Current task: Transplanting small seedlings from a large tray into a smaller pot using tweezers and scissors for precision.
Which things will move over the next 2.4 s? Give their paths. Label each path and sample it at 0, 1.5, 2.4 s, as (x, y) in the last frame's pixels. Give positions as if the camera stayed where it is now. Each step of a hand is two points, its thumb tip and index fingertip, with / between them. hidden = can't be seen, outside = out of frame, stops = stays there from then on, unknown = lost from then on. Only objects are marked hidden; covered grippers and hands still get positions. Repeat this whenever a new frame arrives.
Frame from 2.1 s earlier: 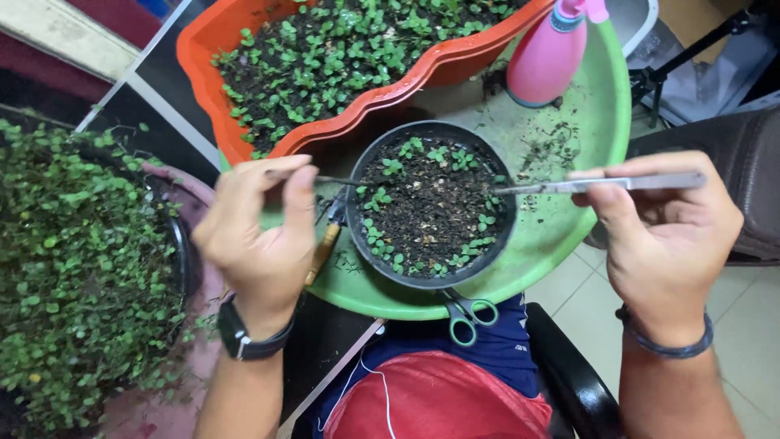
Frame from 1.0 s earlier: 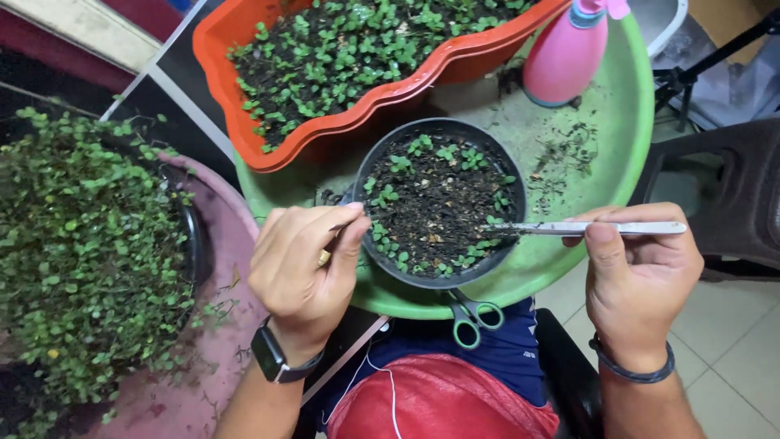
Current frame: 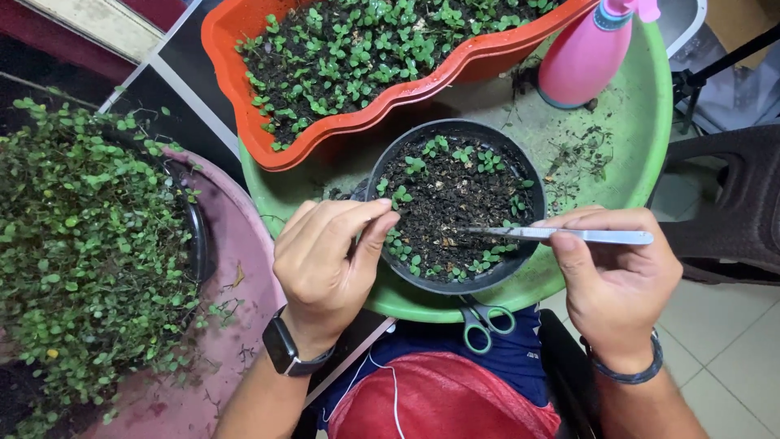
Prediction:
metal tweezers: (556, 234) (579, 287) outside
left hand: (393, 217)/(386, 209) (565, 431)/(555, 424) (247, 375)/(236, 350)
right hand: (558, 230)/(575, 232) (568, 271)/(576, 273) unknown

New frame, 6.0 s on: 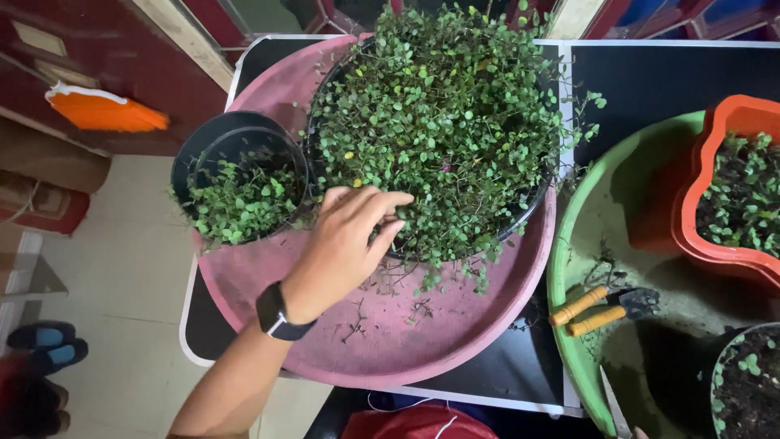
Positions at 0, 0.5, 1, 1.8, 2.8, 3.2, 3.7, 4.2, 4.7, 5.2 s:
green-handled scissors: hidden hidden (599, 406) (498, 289) (481, 278) (484, 242) (479, 234) (508, 247) (612, 438) outside
small leafy plant cutting: hidden hidden hidden hidden (388, 150) (395, 147) (403, 146) (417, 137) (617, 185) outside
left hand: (398, 225)/(412, 201) (369, 206)/(377, 205) (386, 212)/(395, 193) (399, 176)/(405, 166) (387, 157)/(405, 126) (396, 163)/(416, 126) (401, 170)/(433, 119) (419, 164)/(448, 105) (593, 209)/(668, 150) outside

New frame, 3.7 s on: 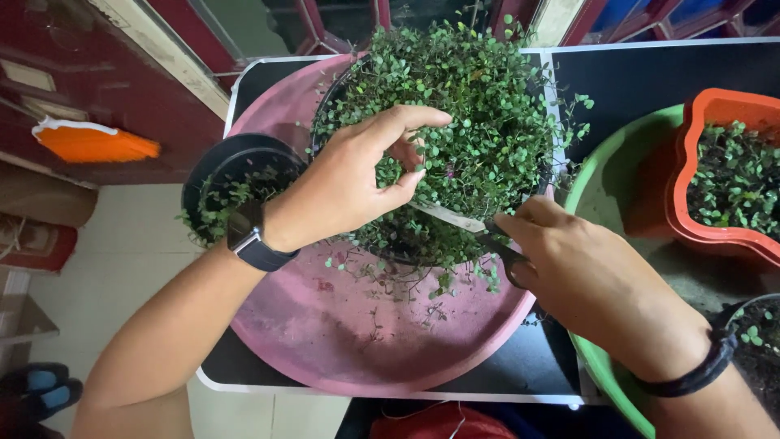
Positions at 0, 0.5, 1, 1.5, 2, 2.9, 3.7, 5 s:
green-handled scissors: (487, 232) (517, 242) (635, 423) (658, 423) outside stops
small leafy plant cutting: (417, 151) (431, 142) (623, 172) outside outside outside outside outside
left hand: (415, 175)/(446, 124) (432, 168)/(460, 110) (601, 196)/(666, 137) outside outside outside outside outside
right hand: (515, 269)/(495, 222) (545, 287)/(532, 231) outside/(652, 421) outside/(648, 424) outside outside outside outside

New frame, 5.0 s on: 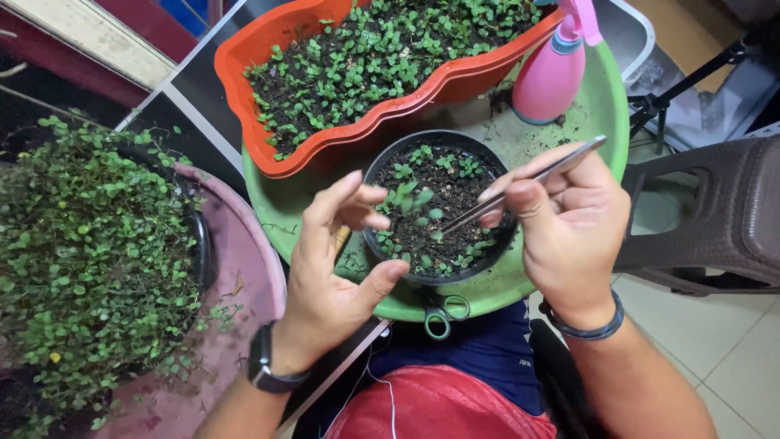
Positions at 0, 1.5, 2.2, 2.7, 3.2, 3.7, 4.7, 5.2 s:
metal tweezers: (522, 187) (537, 190) (556, 195) (553, 203) (548, 197) (544, 208) (569, 274) (524, 251)
small leafy plant cutting: (416, 202) (433, 199) (489, 196) (461, 191) (450, 181) (452, 196) (412, 232) (416, 237)
left hand: (405, 264)/(367, 184) (395, 217)/(400, 202) (430, 248)/(427, 239) (433, 255)/(435, 252) (354, 259)/(353, 240) (388, 258)/(383, 247) (405, 237)/(401, 235) (405, 240)/(400, 240)
right hand: (515, 177)/(514, 182) (517, 187)/(534, 186) (569, 194)/(564, 192) (560, 201)/(561, 199) (557, 191)/(560, 192) (558, 204)/(556, 201) (558, 281)/(586, 263) (498, 254)/(530, 245)

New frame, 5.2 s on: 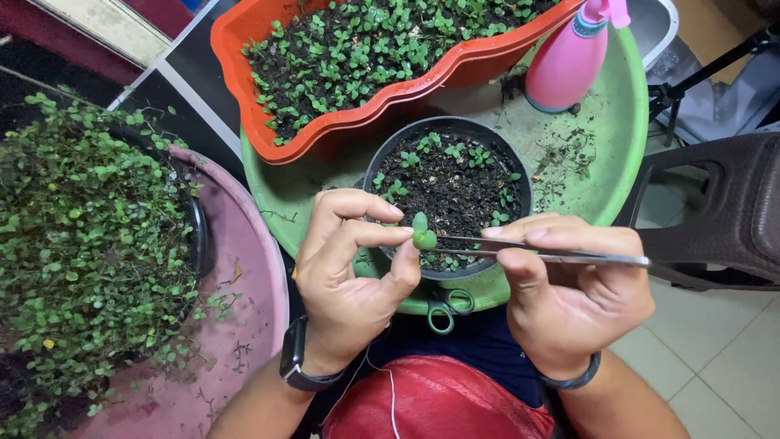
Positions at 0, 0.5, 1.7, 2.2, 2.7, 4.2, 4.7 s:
metal tweezers: (539, 251) (549, 222) (552, 210) (518, 189) (506, 192) (439, 192) (434, 193)
small leafy plant cutting: (423, 233) (444, 228) (471, 209) (443, 191) (437, 181) (394, 192) (396, 193)
left hand: (411, 236)/(405, 235) (415, 246)/(413, 225) (392, 221)/(390, 204) (396, 210)/(411, 202) (413, 204)/(399, 209) (381, 205)/(369, 213) (381, 205)/(372, 211)
right hand: (511, 254)/(545, 244) (535, 221)/(550, 217) (536, 210)/(558, 204) (495, 188)/(509, 188) (482, 195)/(507, 199) (423, 205)/(437, 199) (413, 203)/(437, 200)

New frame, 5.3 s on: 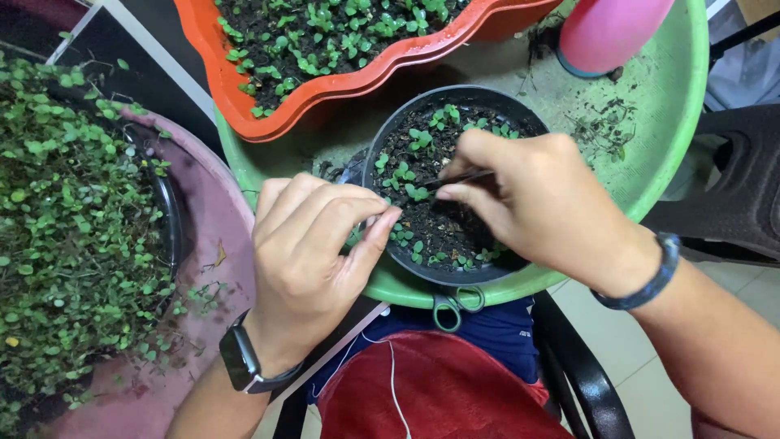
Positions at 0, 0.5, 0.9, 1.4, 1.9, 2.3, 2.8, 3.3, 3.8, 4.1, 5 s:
metal tweezers: (457, 179) (499, 181) (504, 176) (480, 181) (508, 198) (493, 186) (506, 172) (515, 171) (514, 178) stops
thin dark poking stick: (369, 223) (348, 213) (348, 209) (387, 203) (393, 230) (384, 238) (382, 233) (381, 229) (394, 231) (397, 227) hidden
left hand: (395, 207)/(381, 216) (373, 198)/(359, 211) (369, 195)/(353, 205) (379, 204)/(363, 213) (412, 225)/(396, 228) (409, 226)/(396, 230) (395, 231)/(398, 221) (406, 220)/(407, 212) (416, 223)/(417, 217) (415, 220)/(418, 215) (427, 215)/(421, 218)
right hand: (441, 196)/(458, 180) (484, 199)/(496, 184) (489, 193)/(495, 179) (465, 197)/(471, 180) (490, 216)/(502, 203) (475, 200)/(494, 193) (484, 180)/(504, 176) (500, 175)/(522, 178) (495, 183)/(512, 185) (492, 183)/(511, 185) (490, 186)/(504, 183)

